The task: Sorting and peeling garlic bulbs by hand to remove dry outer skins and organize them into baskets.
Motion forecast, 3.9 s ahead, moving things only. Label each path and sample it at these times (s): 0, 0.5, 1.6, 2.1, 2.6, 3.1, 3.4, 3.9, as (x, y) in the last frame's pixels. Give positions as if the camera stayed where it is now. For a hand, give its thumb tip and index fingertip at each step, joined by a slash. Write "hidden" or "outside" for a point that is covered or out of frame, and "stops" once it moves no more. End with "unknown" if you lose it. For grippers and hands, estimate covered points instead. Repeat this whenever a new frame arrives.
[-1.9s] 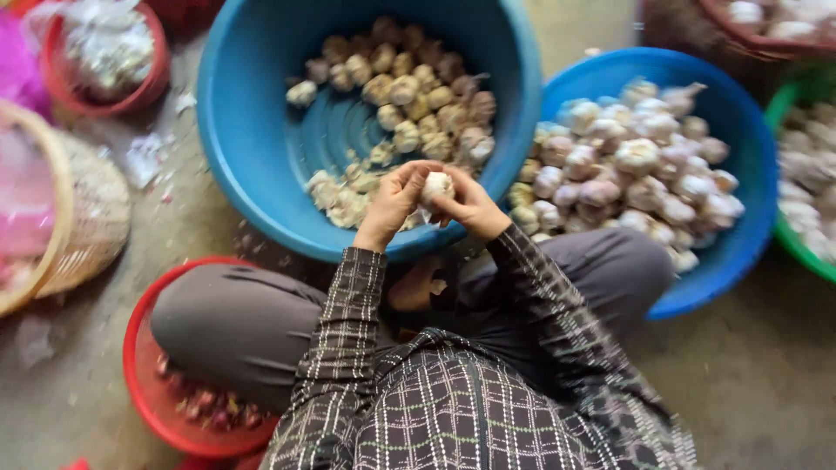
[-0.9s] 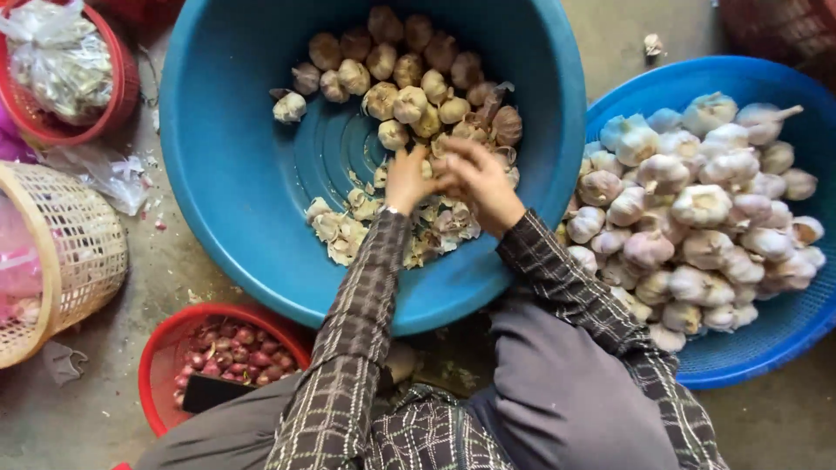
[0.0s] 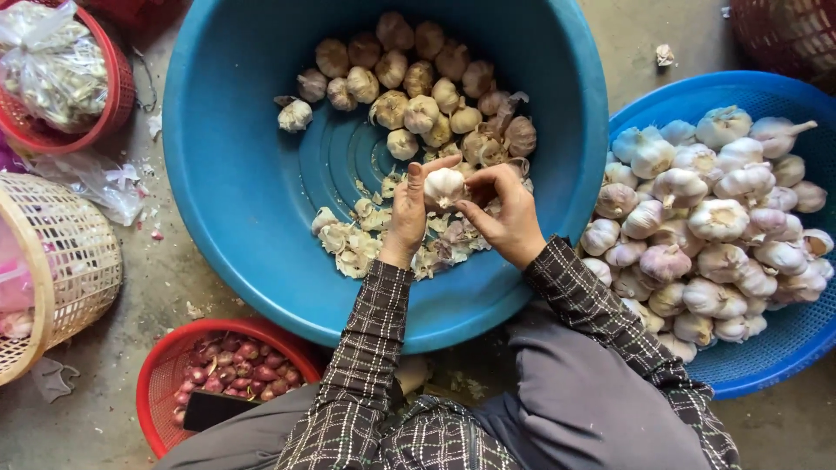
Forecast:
white garlic bulb: (444, 187) (820, 40) hidden hidden hidden hidden hidden hidden
small white garlic bulb: (402, 144) (407, 148) (469, 198) (461, 217) (472, 235) (712, 408) stops
large cream garlic bulb: (389, 110) (389, 110) (389, 110) (389, 110) (389, 110) (390, 133) (391, 145) (462, 192)
left hand: (414, 159)/(454, 155) (407, 161)/(391, 128) (452, 198)/(454, 162) (455, 214)/(466, 181) (444, 206)/(466, 187) (420, 123)/(422, 96) (406, 157)/(394, 130) (439, 177)/(467, 200)
right hand: (456, 202)/(466, 174) (689, 99)/(720, 108) (456, 207)/(471, 166) (470, 213)/(471, 204) (471, 213)/(471, 212) (477, 193)/(469, 189) (469, 209)/(464, 197) (464, 203)/(466, 176)

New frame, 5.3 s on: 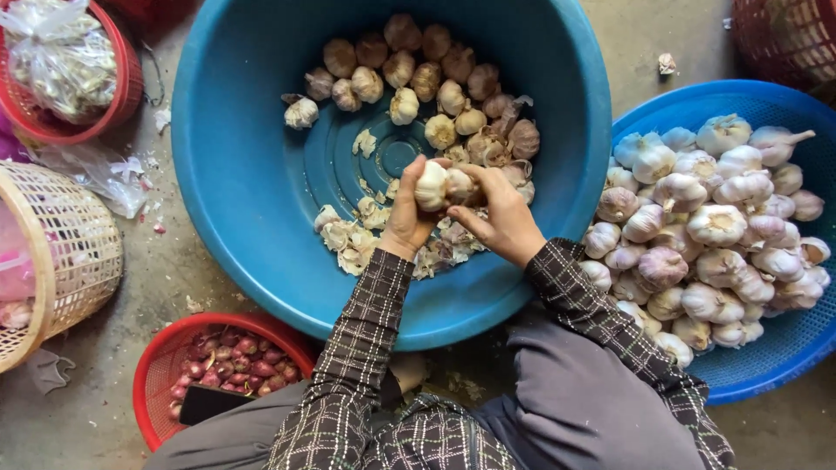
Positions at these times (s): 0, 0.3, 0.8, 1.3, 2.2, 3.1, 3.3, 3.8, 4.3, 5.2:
large cream garlic bulb: (435, 187) (447, 193) (441, 198) (445, 179) (479, 196) (489, 205) (475, 185) (475, 190) (472, 180) (471, 176)
left hand: (419, 156)/(447, 160) (438, 165)/(456, 167) (424, 162)/(461, 171) (426, 162)/(442, 162) (475, 195)/(469, 172) (488, 224)/(479, 168) (463, 202)/(461, 158) (463, 194)/(459, 172) (456, 192)/(456, 145) (460, 199)/(454, 158)
right hand: (450, 209)/(459, 176) (470, 200)/(463, 194) (462, 193)/(465, 198) (470, 223)/(463, 200) (488, 172)/(478, 183) (500, 164)/(491, 183) (508, 159)/(495, 185) (484, 177)/(475, 180) (503, 160)/(490, 176) (494, 178)/(495, 158)

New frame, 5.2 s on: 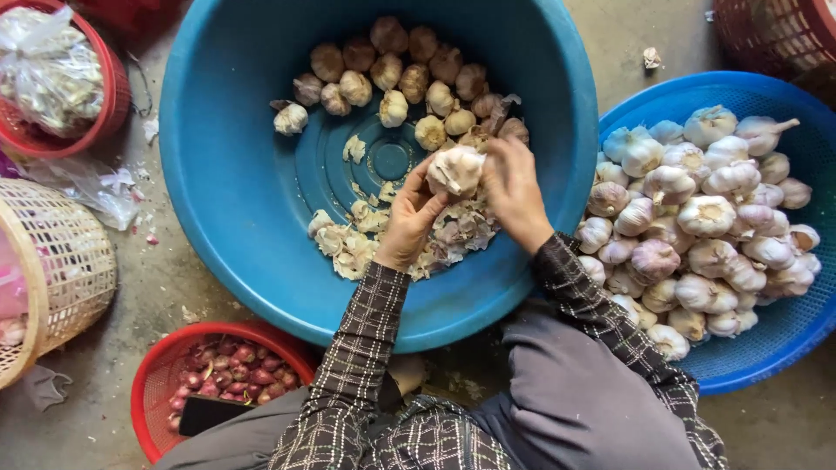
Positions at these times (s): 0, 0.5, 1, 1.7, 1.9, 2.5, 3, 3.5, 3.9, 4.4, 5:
cream garlic bulb: (393, 108) (393, 108) (393, 108) (439, 183) (443, 183) (438, 182) (431, 182) (648, 35) hidden hidden hidden
tan garlic bulb: (354, 87) (354, 87) (354, 87) (354, 87) (354, 87) (354, 87) (354, 87) (393, 124) (422, 151) (449, 186) (444, 180)
left hand: (447, 196)/(439, 155) (429, 165)/(437, 169) (398, 146)/(392, 117) (413, 173)/(435, 146) (416, 167)/(442, 145) (410, 161)/(449, 164) (405, 165)/(432, 151) (364, 114)/(359, 80) (445, 176)/(422, 127) (442, 192)/(445, 152) (430, 183)/(438, 148)
right hand: (481, 173)/(481, 153) (480, 151)/(464, 145) (694, 67)/(645, 25) (461, 169)/(448, 164) (464, 165)/(449, 162) (464, 172)/(454, 154) (453, 194)/(452, 187) (670, 55)/(605, 29) (466, 149)/(461, 143) (458, 163)/(448, 169) (476, 153)/(470, 170)

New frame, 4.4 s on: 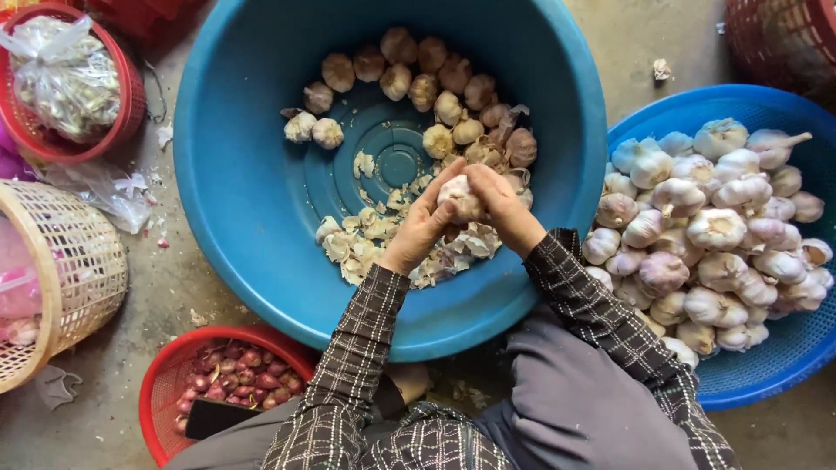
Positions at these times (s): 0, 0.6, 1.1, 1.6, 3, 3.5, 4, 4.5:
tan garlic bulb: (458, 197) (455, 190) (456, 193) (453, 192) (443, 186) (675, 204) stops
pinkish garlic bulb: (327, 133) (327, 133) (327, 133) (327, 133) (327, 133) (381, 166) (418, 188) (473, 194)
left hand: (451, 202)/(454, 162) (439, 193)/(448, 159) (440, 199)/(445, 176) (447, 203)/(448, 166) (423, 192)/(435, 167) (381, 144)/(372, 115) (401, 157)/(411, 178) (448, 193)/(448, 197)
right hand: (467, 173)/(457, 179) (485, 164)/(479, 181) (451, 192)/(453, 174) (467, 182)/(462, 177) (461, 195)/(456, 187) (454, 223)/(455, 199) (446, 206)/(440, 188) (498, 158)/(457, 175)

